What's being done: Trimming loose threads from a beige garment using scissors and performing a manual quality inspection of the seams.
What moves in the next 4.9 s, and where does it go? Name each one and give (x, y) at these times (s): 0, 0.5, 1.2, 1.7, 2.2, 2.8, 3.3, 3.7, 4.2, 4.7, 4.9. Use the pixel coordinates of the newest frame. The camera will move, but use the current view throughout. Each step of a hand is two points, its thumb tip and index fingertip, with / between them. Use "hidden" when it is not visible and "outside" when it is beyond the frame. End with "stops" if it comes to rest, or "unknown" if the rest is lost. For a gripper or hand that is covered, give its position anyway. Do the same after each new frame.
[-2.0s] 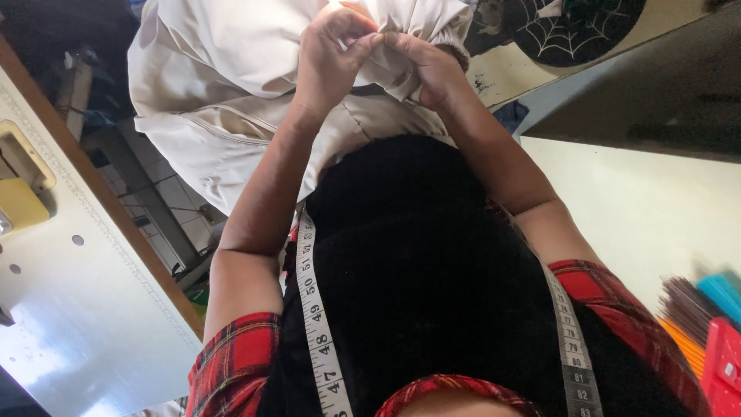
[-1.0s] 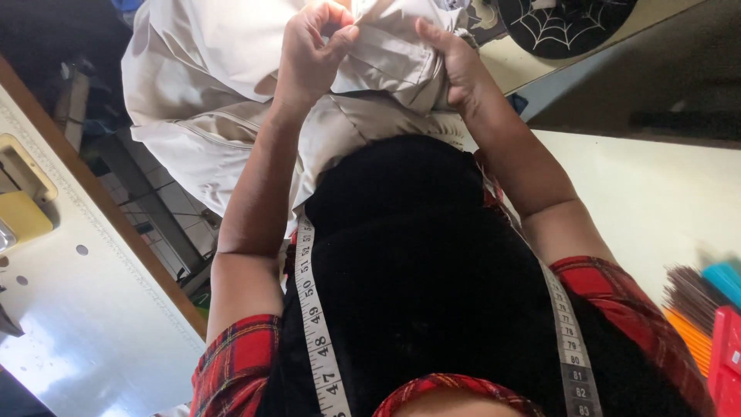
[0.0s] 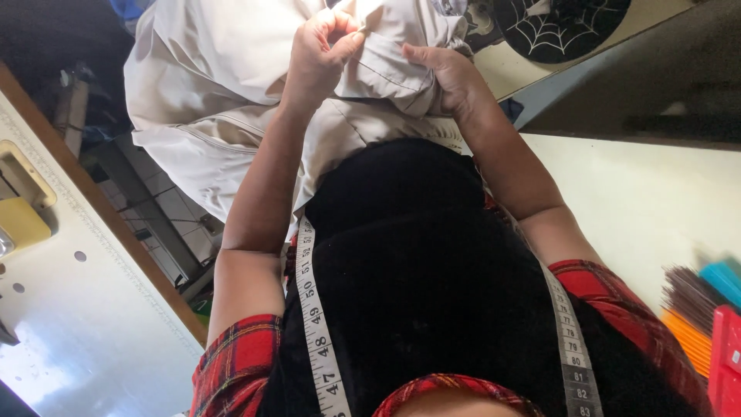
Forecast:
left hand: (361, 34)/(355, 39) (364, 36)/(361, 39) (366, 36)/(359, 44) (374, 33)/(368, 40) (373, 34)/(366, 40) (361, 9)/outside (364, 25)/(367, 20) (377, 34)/(370, 32) (370, 29)/(363, 33) (367, 27)/(362, 26) (372, 25)/(365, 32)
right hand: (402, 49)/(392, 56) (401, 53)/(396, 56) (385, 44)/(377, 53) (379, 39)/(371, 36) (381, 38)/(376, 35) (380, 30)/(373, 29) (381, 27)/(374, 26) (380, 29)/(371, 30) (382, 31)/(375, 32) stops

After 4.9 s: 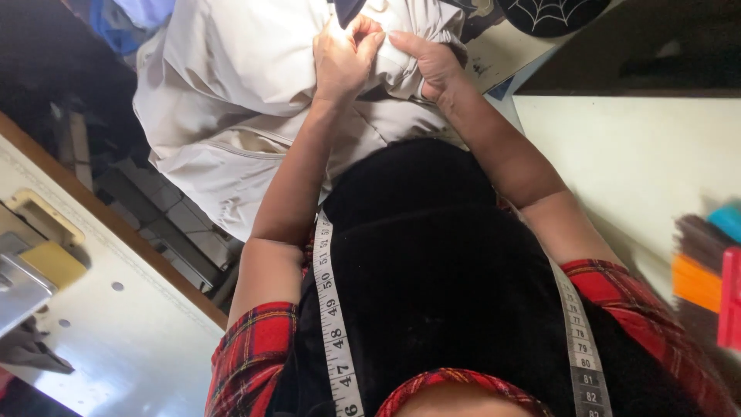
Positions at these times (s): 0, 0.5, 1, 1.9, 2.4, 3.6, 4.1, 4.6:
beige garment: (280, 102) (302, 106) (317, 90) (311, 89) (306, 94) (373, 104) (382, 104) (304, 50)
left hand: (379, 33)/(373, 39) (397, 34)/(384, 40) (392, 37)/(387, 39) (402, 61)/(407, 54) (400, 82)/(396, 86) outside unknown
right hand: (389, 38)/(384, 35) (394, 31)/(384, 38) (391, 28)/(380, 39) (384, 17)/(371, 32) (375, 22)/(364, 34) (438, 5)/(419, 27) (516, 53)/(493, 61) outside

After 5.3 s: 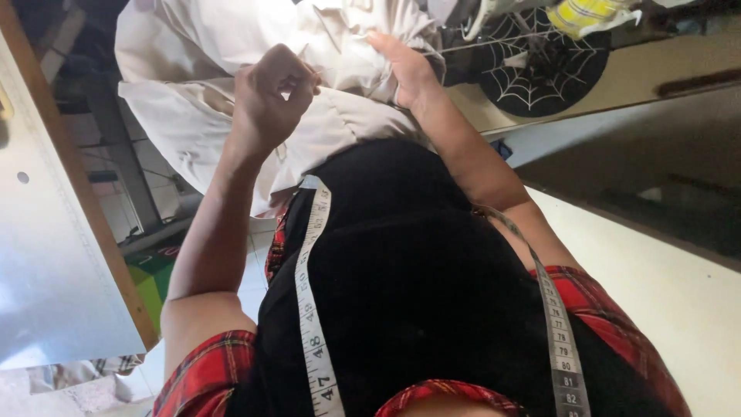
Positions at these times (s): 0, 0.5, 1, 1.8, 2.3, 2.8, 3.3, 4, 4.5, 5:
beige garment: (261, 81) (276, 110) (255, 115) (262, 110) stops
needle with beige thread: (405, 58) (321, 89) (339, 82) (357, 86) (360, 87) (360, 87) (361, 86) (362, 88) (361, 88) (366, 109)
left hand: (306, 74)/(303, 86) (261, 114)/(274, 106) (304, 82)/(312, 72) (330, 56)/(333, 52) (336, 54)/(337, 62) (338, 53)/(342, 47) (341, 57)/(341, 48) (333, 58)/(340, 49) (340, 49)/(342, 50) (342, 51)/(340, 49)
right hand: (368, 35)/(357, 34) (357, 46)/(348, 47) (353, 50)/(345, 50) (352, 45)/(342, 45) (354, 48)/(344, 45) (353, 46)/(346, 43) (354, 46)/(349, 39) (354, 45)/(349, 39) (353, 46)/(350, 39) (345, 48)/(347, 38)

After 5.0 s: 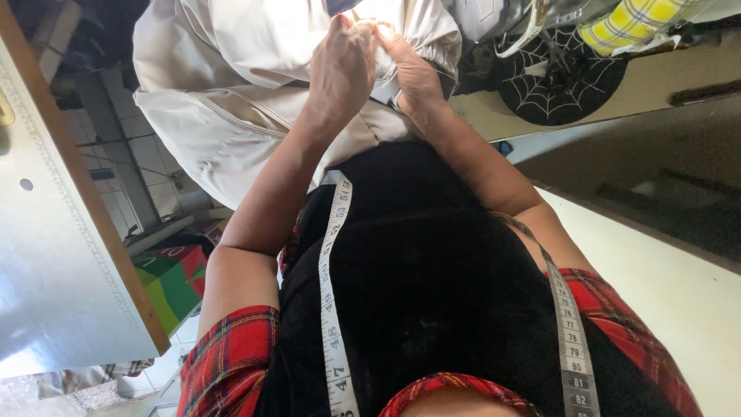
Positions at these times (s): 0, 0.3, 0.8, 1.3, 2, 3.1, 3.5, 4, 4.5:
needle with beige thread: (391, 98) (392, 91) (414, 72) (414, 76) (415, 69) (411, 62) (411, 69) (409, 70) (409, 75)
left hand: (374, 34)/(371, 31) (376, 31)/(369, 38) (365, 37)/(374, 11) (363, 38)/(364, 37) (368, 27)/(359, 37) (370, 30)/(366, 32) (380, 36)/(373, 43) (375, 32)/(366, 47) (373, 36)/(366, 49)
right hand: (376, 31)/(375, 19) (377, 37)/(373, 24) (373, 37)/(371, 17) (377, 44)/(368, 23) (378, 44)/(369, 29) (390, 52)/(385, 42) (389, 45)/(382, 38) (385, 44)/(385, 42) (383, 44)/(380, 36)

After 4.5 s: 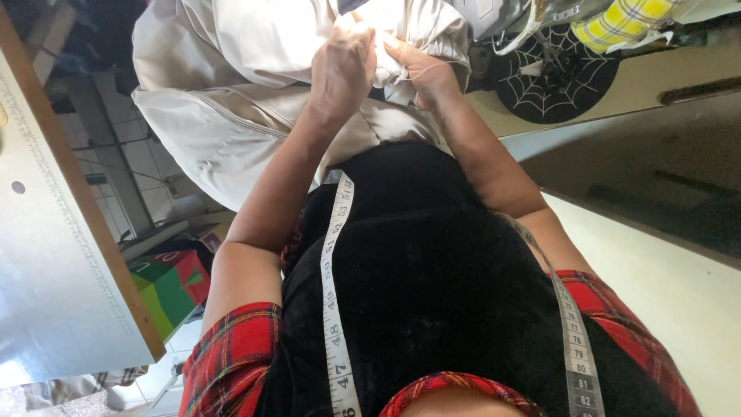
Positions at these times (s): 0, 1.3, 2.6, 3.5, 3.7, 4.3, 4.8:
left hand: (373, 35)/(366, 48) (366, 44)/(369, 31) (359, 47)/(366, 29) (359, 50)/(367, 31) (358, 51)/(366, 35) (359, 51)/(365, 38) (361, 48)/(358, 63)
right hand: (383, 44)/(379, 37) (381, 41)/(375, 31) (381, 42)/(370, 34) (377, 49)/(371, 47) (376, 43)/(367, 43) (379, 53)/(368, 44) (380, 61)/(371, 51)

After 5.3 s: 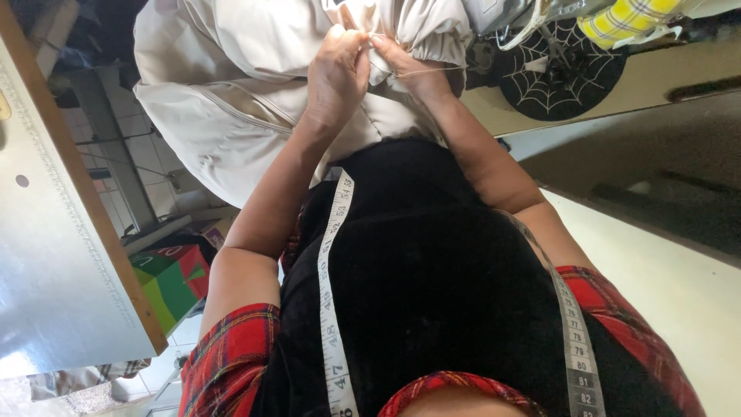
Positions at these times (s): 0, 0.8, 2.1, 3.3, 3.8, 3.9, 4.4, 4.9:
needle with beige thread: (411, 73) (405, 78) (399, 84) stops
left hand: (362, 45)/(365, 44) (359, 17)/(322, 21) (364, 55)/(351, 52) (354, 51)/(347, 51) (343, 60)/(350, 52) (343, 60)/(351, 49) (343, 55)/(349, 34) (347, 52)/(348, 34)
right hand: (373, 43)/(366, 31) (371, 43)/(367, 30) (358, 42)/(351, 39) (357, 39)/(348, 31) stops

